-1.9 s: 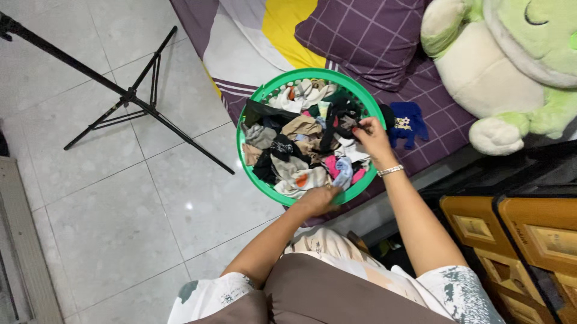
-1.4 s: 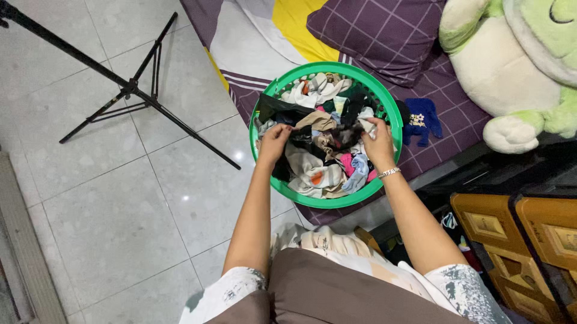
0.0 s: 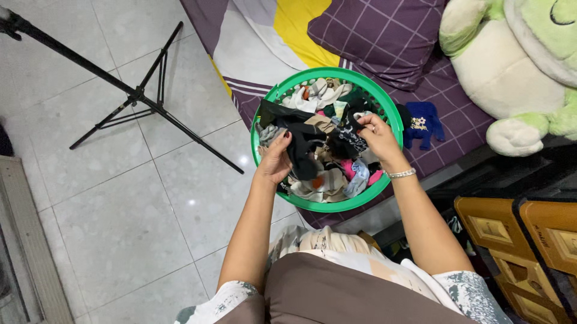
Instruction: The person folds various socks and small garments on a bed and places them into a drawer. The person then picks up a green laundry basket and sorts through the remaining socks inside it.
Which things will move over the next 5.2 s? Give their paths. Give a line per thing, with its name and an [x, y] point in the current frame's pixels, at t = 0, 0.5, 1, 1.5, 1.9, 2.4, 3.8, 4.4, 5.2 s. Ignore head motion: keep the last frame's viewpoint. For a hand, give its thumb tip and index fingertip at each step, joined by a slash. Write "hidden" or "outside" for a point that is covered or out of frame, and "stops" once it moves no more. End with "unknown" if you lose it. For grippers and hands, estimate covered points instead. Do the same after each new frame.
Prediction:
green laundry basket: [326, 140] [326, 140] [326, 140] [326, 140] [326, 140] [326, 140] [303, 106] stops
black sock with white stripe: [302, 150] [316, 131] [386, 142] [357, 149] [378, 147] [378, 147] [378, 147] hidden hidden
plain black sock: hidden [285, 175] [287, 170] [262, 128] [306, 130] [336, 147] [438, 144] [319, 134] [319, 134]
black sock with white script pattern: [345, 141] [333, 149] [333, 149] [333, 149] [333, 149] [333, 149] [333, 149] [333, 149] [243, 111]
white sock: [365, 121] [365, 121] [365, 121] [365, 121] [365, 121] [365, 121] [365, 121] [336, 123] [255, 111]
left hand: [288, 135]/[296, 129] [290, 139]/[292, 134] [290, 164]/[284, 163] [249, 115]/[256, 108] [287, 118]/[294, 117] [301, 124]/[296, 113] [274, 168]/[285, 158] [317, 151]/[312, 132] [271, 136]/[258, 129]
right hand: [358, 130]/[357, 122] [355, 123]/[354, 118] [399, 112]/[393, 112] [366, 138]/[369, 132] [311, 154]/[309, 141] [348, 149]/[349, 147] [431, 143]/[428, 141] [356, 146]/[357, 143] [339, 109]/[345, 111]

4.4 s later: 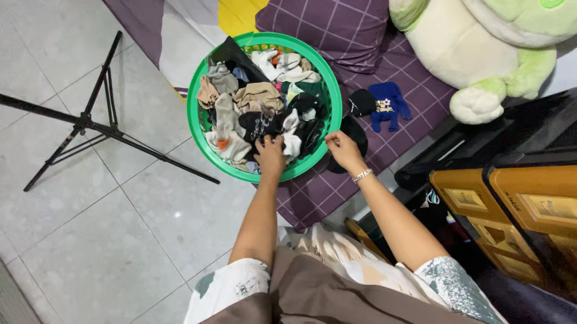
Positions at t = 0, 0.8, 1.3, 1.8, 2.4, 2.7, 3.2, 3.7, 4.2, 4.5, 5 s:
black sock with white lettering: hidden hidden hidden hidden [322, 105] [290, 127] [253, 158] [242, 157] [251, 150] [272, 141] [281, 139]
black sock with white lettering: hidden hidden hidden hidden hidden hidden [274, 96] [291, 88] [297, 116] stops
black sock with white script pattern: [257, 124] [209, 138] [208, 137] [204, 137] [211, 134] stops
white sock: [290, 138] [214, 140] [216, 147] [215, 148] [258, 139] [254, 118] stops
dark green sock: [307, 95] [310, 97] [283, 93] [279, 96] stops
left hand: [289, 155]/[280, 136] [238, 148]/[224, 142] [235, 153]/[224, 143] [230, 153]/[227, 145] [276, 154]/[257, 140] [284, 131]/[281, 127] [234, 157]/[222, 146] [232, 159]/[216, 138] [243, 152]/[231, 140] [266, 145]/[253, 127] [282, 145]/[267, 127]
right hand: [328, 143]/[328, 139] [304, 106]/[311, 107] [283, 112]/[282, 106] [296, 81]/[294, 87] [338, 87]/[337, 90] [298, 127]/[293, 123] [275, 99]/[279, 90] [311, 78]/[302, 72] [309, 120]/[305, 100] [300, 132]/[295, 130] [298, 140]/[297, 136]

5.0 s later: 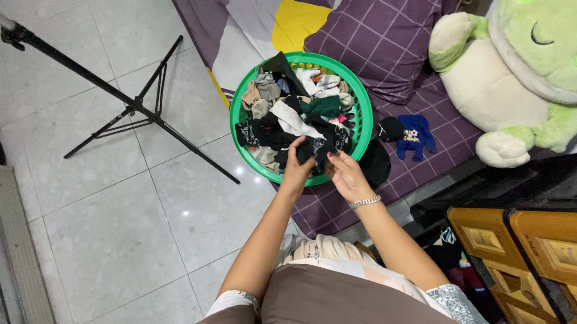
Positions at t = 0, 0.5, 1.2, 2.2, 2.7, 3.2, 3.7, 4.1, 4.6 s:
black sock with white lettering: [316, 152] [329, 161] [349, 166] [356, 164] [361, 163] [362, 170] [353, 150] [330, 163] [325, 160]
left hand: [316, 158]/[304, 139] [311, 149]/[315, 155] [328, 163]/[328, 155] [336, 142]/[341, 149] [343, 152]/[351, 151] [341, 149]/[340, 153] [306, 142]/[302, 130] [289, 152]/[285, 143] [299, 148]/[295, 136]
right hand: [332, 156]/[331, 152] [339, 164]/[340, 157] [346, 166]/[356, 155] [353, 168]/[346, 161] [363, 161]/[353, 152] [363, 161]/[350, 157] [380, 159]/[377, 148] [354, 169]/[358, 158] [343, 143]/[353, 141]

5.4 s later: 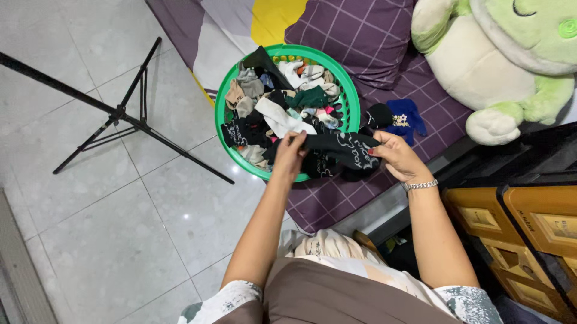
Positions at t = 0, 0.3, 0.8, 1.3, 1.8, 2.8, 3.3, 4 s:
black sock with white lettering: [320, 166] [320, 166] [320, 166] [302, 160] [330, 151] [327, 170] [335, 154] [343, 142]
black sock with white lettering: [343, 148] [317, 147] [310, 152] [304, 154] [330, 147] [327, 167] [335, 151] [343, 141]
left hand: [304, 136]/[301, 137] [278, 125]/[274, 133] [283, 143]/[277, 136] [287, 158]/[276, 144] [301, 159]/[298, 145] [320, 169]/[325, 173] [331, 163]/[334, 161] [335, 158]/[335, 154]
right hand: [367, 151]/[368, 145] [348, 156]/[347, 129] [335, 157]/[334, 145] [325, 163]/[338, 152] [352, 161]/[353, 147] [330, 185]/[329, 174] [336, 167]/[348, 158] [341, 154]/[347, 155]

